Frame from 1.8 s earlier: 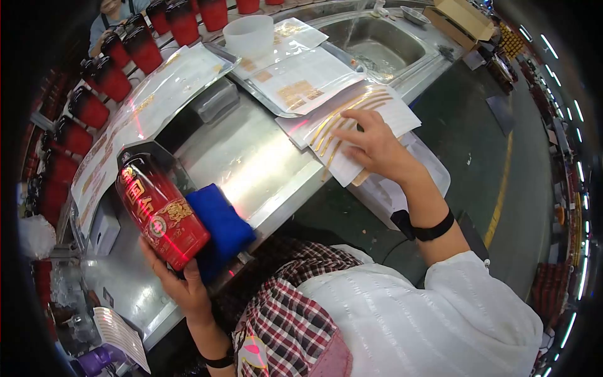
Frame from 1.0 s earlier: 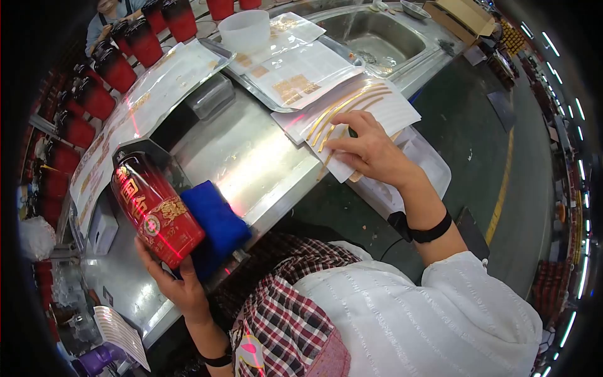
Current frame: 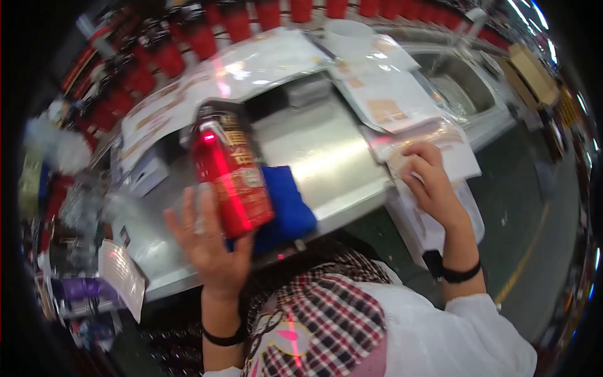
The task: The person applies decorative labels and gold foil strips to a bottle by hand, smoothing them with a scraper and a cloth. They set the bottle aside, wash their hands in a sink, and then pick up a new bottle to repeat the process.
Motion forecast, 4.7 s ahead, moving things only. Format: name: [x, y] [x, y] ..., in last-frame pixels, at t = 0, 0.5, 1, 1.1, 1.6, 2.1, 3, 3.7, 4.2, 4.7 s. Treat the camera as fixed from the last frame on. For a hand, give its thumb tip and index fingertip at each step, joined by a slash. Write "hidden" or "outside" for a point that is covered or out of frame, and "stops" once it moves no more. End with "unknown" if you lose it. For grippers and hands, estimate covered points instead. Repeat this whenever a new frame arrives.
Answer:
red and black bottle with gold lettering: [229, 172] [210, 173] [209, 180] [209, 179] [203, 182] [211, 176] [217, 177] stops
thin gold foil strip: [335, 196] [263, 234] [245, 241] [244, 239] [238, 243] [242, 234] [246, 230] stops
left hand: [251, 226]/[208, 192] [259, 236]/[249, 227] [230, 241]/[226, 241] [229, 240]/[226, 240] [226, 244]/[221, 242] [227, 234]/[222, 236] [231, 230]/[214, 220] [222, 232]/[212, 221] [230, 229]/[211, 214] [227, 231]/[211, 213]
right hand: [406, 178]/[410, 175] [278, 227]/[274, 219] [253, 246]/[256, 232] [253, 245]/[255, 229] [246, 254]/[245, 239] [255, 236]/[261, 227] [254, 232]/[265, 224] [261, 226]/[274, 217] stops

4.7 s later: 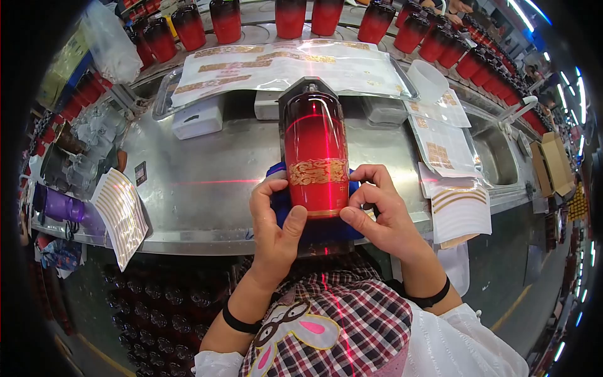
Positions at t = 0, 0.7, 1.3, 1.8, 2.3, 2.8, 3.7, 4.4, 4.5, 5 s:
thin gold foil strip: [322, 214] [326, 213] [321, 213] [338, 213] [344, 211] stops
left hand: [304, 208]/[283, 184] [307, 207]/[284, 183] [294, 217]/[281, 197] [312, 240]/[321, 239] [318, 233]/[330, 239] [317, 235]/[327, 236] [317, 231]/[327, 233] [313, 235]/[322, 237] [314, 232]/[323, 237] [315, 230]/[329, 232]
right hand: [342, 216]/[355, 213] [344, 215]/[356, 212] [342, 214]/[355, 210] [355, 211]/[357, 211] [359, 218]/[365, 214] [362, 215]/[367, 212] [367, 214]/[376, 214] stops

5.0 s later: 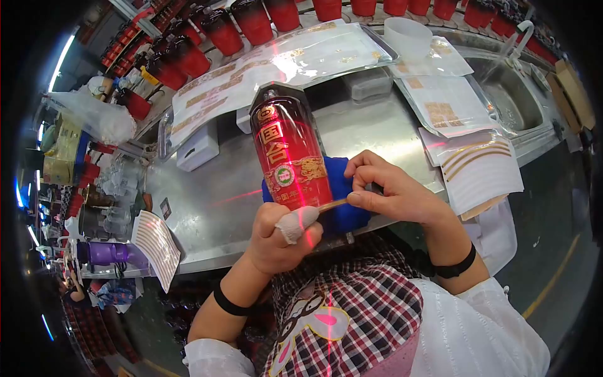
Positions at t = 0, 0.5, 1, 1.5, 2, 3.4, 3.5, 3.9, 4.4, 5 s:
thin gold foil strip: [329, 205] [323, 208] [325, 206] [325, 206] [323, 207] [324, 207] [326, 205] [324, 207] [322, 207] [314, 212]
left hand: [307, 229]/[315, 230] [305, 230]/[312, 233] [306, 232]/[313, 234] [306, 234]/[314, 232] [304, 229]/[315, 234] [307, 230]/[318, 233] [308, 228]/[320, 232] [307, 231]/[319, 230] [307, 229]/[317, 232] [308, 216]/[281, 178]
right hand: [351, 202]/[365, 199] [347, 202]/[362, 200] [345, 200]/[354, 197] [345, 203]/[360, 201] [342, 202]/[356, 198] [338, 207]/[350, 200] [338, 205]/[350, 200] [337, 205]/[349, 199] [339, 214]/[350, 201] [333, 213]/[346, 199]

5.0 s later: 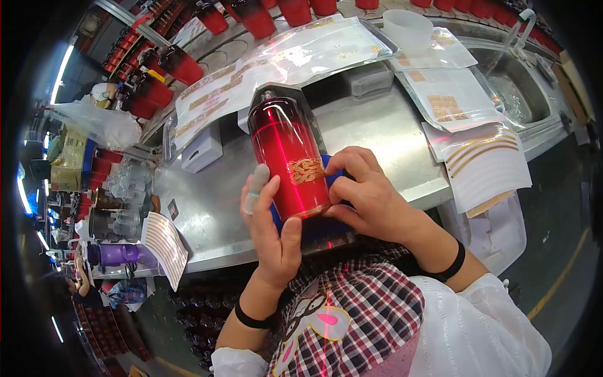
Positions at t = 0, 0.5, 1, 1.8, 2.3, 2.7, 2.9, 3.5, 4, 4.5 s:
dark green scraper: hidden hidden hidden [328, 195] [334, 197] [345, 207] [339, 210] [346, 210] [338, 210] [339, 207]
left hand: [306, 216]/[277, 180] [308, 205]/[278, 170] [309, 232]/[320, 219] [308, 212]/[292, 180] [301, 228]/[286, 213] [298, 224]/[285, 204] [297, 223]/[287, 203] [305, 223]/[307, 208] [303, 221]/[296, 212] [297, 214]/[282, 201]
right hand: [332, 212]/[343, 199] [331, 214]/[344, 200] [332, 211]/[345, 199] [328, 198]/[332, 180] [333, 197]/[335, 180] [343, 205]/[337, 184] [336, 213]/[328, 191] [343, 209]/[332, 187] [336, 212]/[324, 191] [356, 211]/[329, 190]

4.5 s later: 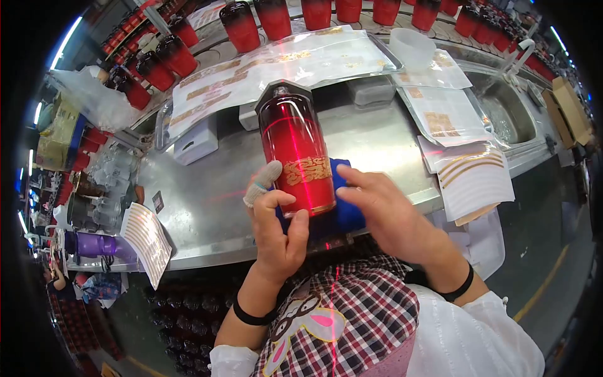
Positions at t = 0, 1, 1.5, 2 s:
left hand: [302, 211]/[290, 197] [300, 210]/[291, 195] [300, 210]/[291, 195] [313, 205]/[297, 187]
right hand: [362, 211]/[341, 188] [350, 224]/[317, 211] [350, 225]/[317, 210] [358, 220]/[333, 197]

